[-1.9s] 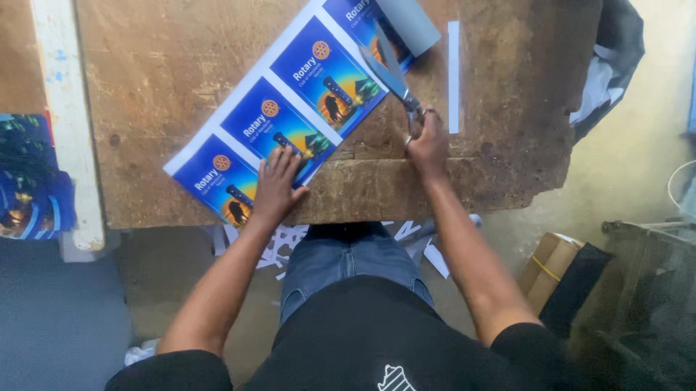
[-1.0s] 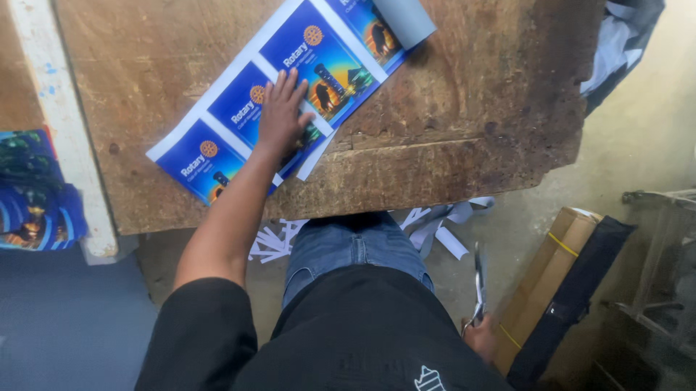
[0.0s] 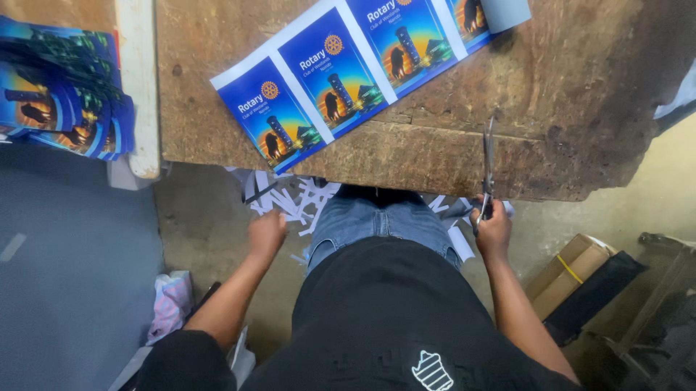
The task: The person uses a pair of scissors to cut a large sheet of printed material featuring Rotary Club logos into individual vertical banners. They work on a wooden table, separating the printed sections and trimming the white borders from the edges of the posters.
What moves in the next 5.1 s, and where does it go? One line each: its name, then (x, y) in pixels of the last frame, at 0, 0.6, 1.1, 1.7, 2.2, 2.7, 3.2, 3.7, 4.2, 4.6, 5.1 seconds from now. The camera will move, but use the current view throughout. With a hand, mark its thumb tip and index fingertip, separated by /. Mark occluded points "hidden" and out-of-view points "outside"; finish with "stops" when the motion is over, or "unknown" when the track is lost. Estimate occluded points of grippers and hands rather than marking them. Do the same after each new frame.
metal scissors: (488, 179) (459, 208) (467, 198) (431, 201) (401, 186) (399, 184) (399, 184) (399, 184) (398, 185) (397, 183) (393, 173)
rolled sheet of Rotary prints: (368, 65) (375, 60) (446, 80) (439, 88) (446, 103) (445, 105) (445, 107) stops
left hand: (284, 217)/(278, 218) (384, 134)/(375, 98) (416, 138)/(414, 120) (347, 166)/(343, 166) (368, 158)/(368, 164) (368, 159)/(369, 166) (368, 159)/(369, 166) (366, 161)/(371, 166) (365, 161)/(371, 166) (365, 160)/(371, 168) (365, 161)/(370, 173)
right hand: (473, 208)/(481, 202) (457, 242)/(468, 240) (463, 228)/(469, 230) (442, 231)/(445, 233) (402, 219)/(407, 219) (397, 215)/(403, 216) (396, 215)/(402, 216) (400, 214)/(407, 216) (398, 213)/(405, 216) (395, 212)/(402, 215) (388, 200)/(398, 205)

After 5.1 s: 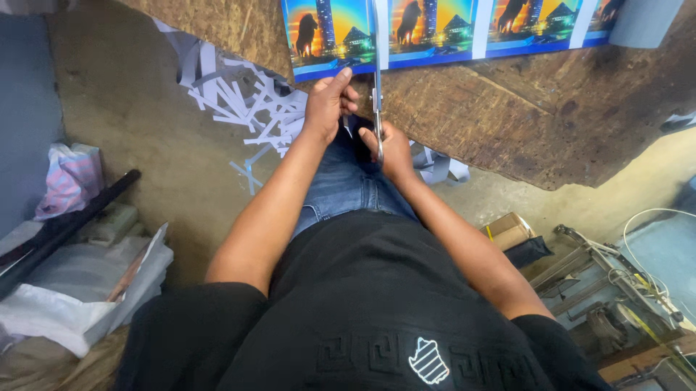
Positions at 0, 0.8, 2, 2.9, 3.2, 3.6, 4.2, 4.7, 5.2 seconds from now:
metal scissors: (377, 98) (377, 82) (375, 50) (374, 34) (373, 27) (370, 19) (411, 128) (408, 128) (404, 122)
rolled sheet of Rotary prints: (473, 28) (472, 25) (474, 10) (475, 5) (475, 1) outside outside (526, 21) (525, 27)
left hand: (348, 69)/(349, 89) (348, 69)/(347, 93) (349, 72)/(344, 92) (349, 73)/(344, 91) (350, 73)/(345, 90) (345, 72)/(339, 94) (347, 61)/(349, 56) (392, 72)/(391, 78) (391, 72)/(389, 82)
right hand: (362, 131)/(372, 141) (356, 112)/(371, 123) (351, 73)/(368, 90) (349, 58)/(369, 75) (346, 51)/(366, 72) (343, 41)/(369, 60) (407, 174)/(413, 178) (398, 168)/(405, 173) (392, 157)/(402, 163)

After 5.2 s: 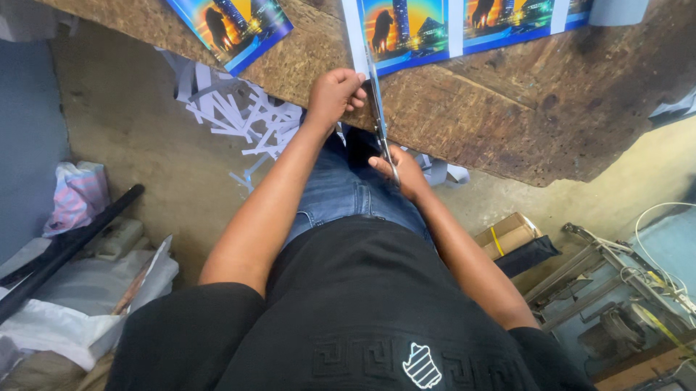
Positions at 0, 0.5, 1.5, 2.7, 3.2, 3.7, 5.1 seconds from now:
metal scissors: (381, 125) (378, 122) (376, 121) (372, 111) (373, 110) (374, 102) (371, 92)
rolled sheet of Rotary prints: (487, 24) (485, 28) (484, 30) (482, 28) (485, 27) (485, 27) (490, 6)
left hand: (363, 76)/(362, 87) (363, 77)/(362, 86) (362, 76)/(360, 89) (361, 78)/(358, 87) (347, 31)/(351, 48) (347, 24)/(350, 32) outside/(332, 10)
right hand: (370, 160)/(383, 165) (367, 157)/(379, 162) (365, 156)/(380, 162) (365, 142)/(376, 149) (366, 144)/(378, 152) (365, 131)/(376, 140) (363, 118)/(374, 125)

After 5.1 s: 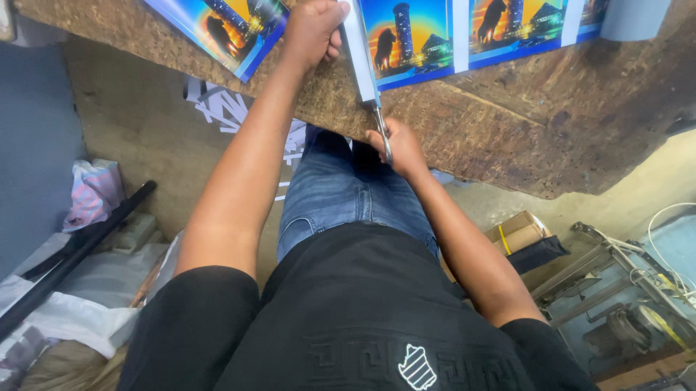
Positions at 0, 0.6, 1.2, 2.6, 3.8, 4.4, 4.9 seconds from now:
metal scissors: (377, 109) (378, 100) (380, 97) (377, 87) (371, 65) (404, 115) (448, 149)
rolled sheet of Rotary prints: (500, 29) (501, 23) (499, 20) outside outside outside outside
white paper strip: (359, 52) (357, 49) (356, 48) (354, 26) (347, 9) (319, 107) hidden
left hand: (345, 5)/(339, 31) (343, 4)/(337, 29) outside/(323, 9) outside outside (311, 78)/(310, 85) (358, 120)/(352, 97)
right hand: (369, 134)/(380, 141) (368, 119)/(377, 126) (370, 112)/(379, 118) (362, 93)/(371, 97) (363, 83)/(374, 85) (410, 162)/(421, 161) (438, 187)/(451, 189)

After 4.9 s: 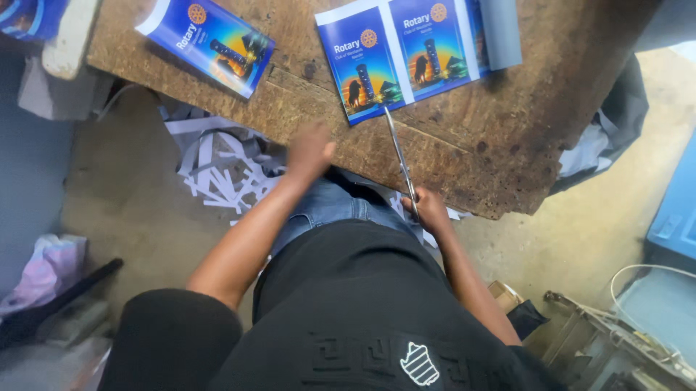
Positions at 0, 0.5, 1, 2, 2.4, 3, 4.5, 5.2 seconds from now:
metal scissors: (403, 168) (401, 193) (357, 182) (340, 164) (339, 162) (339, 162) (340, 141) (341, 134)
rolled sheet of Rotary prints: (419, 50) (404, 63) (369, 87) (370, 104) (371, 104) (370, 104) (369, 100) (370, 98)
left hand: (333, 144)/(328, 128) (353, 151)/(357, 120) (308, 147)/(308, 136) (331, 125)/(337, 138) (331, 125)/(337, 138) (331, 126)/(336, 139) (331, 123)/(325, 139) (329, 124)/(322, 142)
right hand: (400, 199)/(411, 204) (388, 223)/(394, 230) (351, 210)/(357, 217) (326, 191)/(330, 196) (325, 190)/(330, 197) (323, 188)/(330, 198) (324, 160)/(331, 170) (325, 152)/(330, 161)

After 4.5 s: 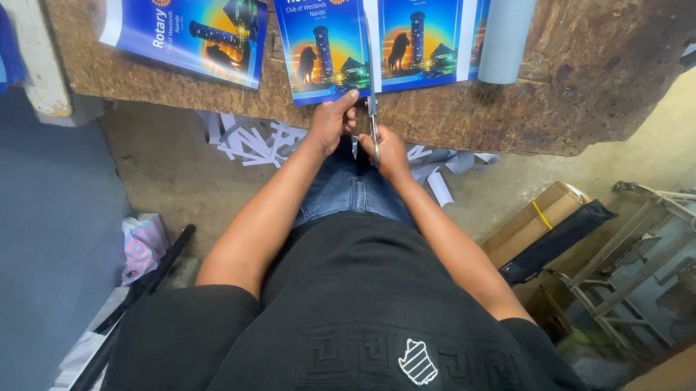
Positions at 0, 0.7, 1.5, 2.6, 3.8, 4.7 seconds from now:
metal scissors: (373, 106) (372, 98) (369, 79) (367, 60) (366, 50) (368, 34)
rolled sheet of Rotary prints: (402, 43) (402, 39) (403, 33) (403, 23) (402, 17) outside
left hand: (358, 90)/(355, 112) (356, 90)/(351, 116) (344, 79)/(342, 106) (342, 80)/(340, 105) (338, 78)/(333, 111) (329, 83)/(325, 106)
right hand: (358, 136)/(369, 144) (357, 127)/(366, 135) (355, 109)/(364, 117) (354, 93)/(362, 98) (355, 75)/(366, 85) (358, 61)/(368, 71)

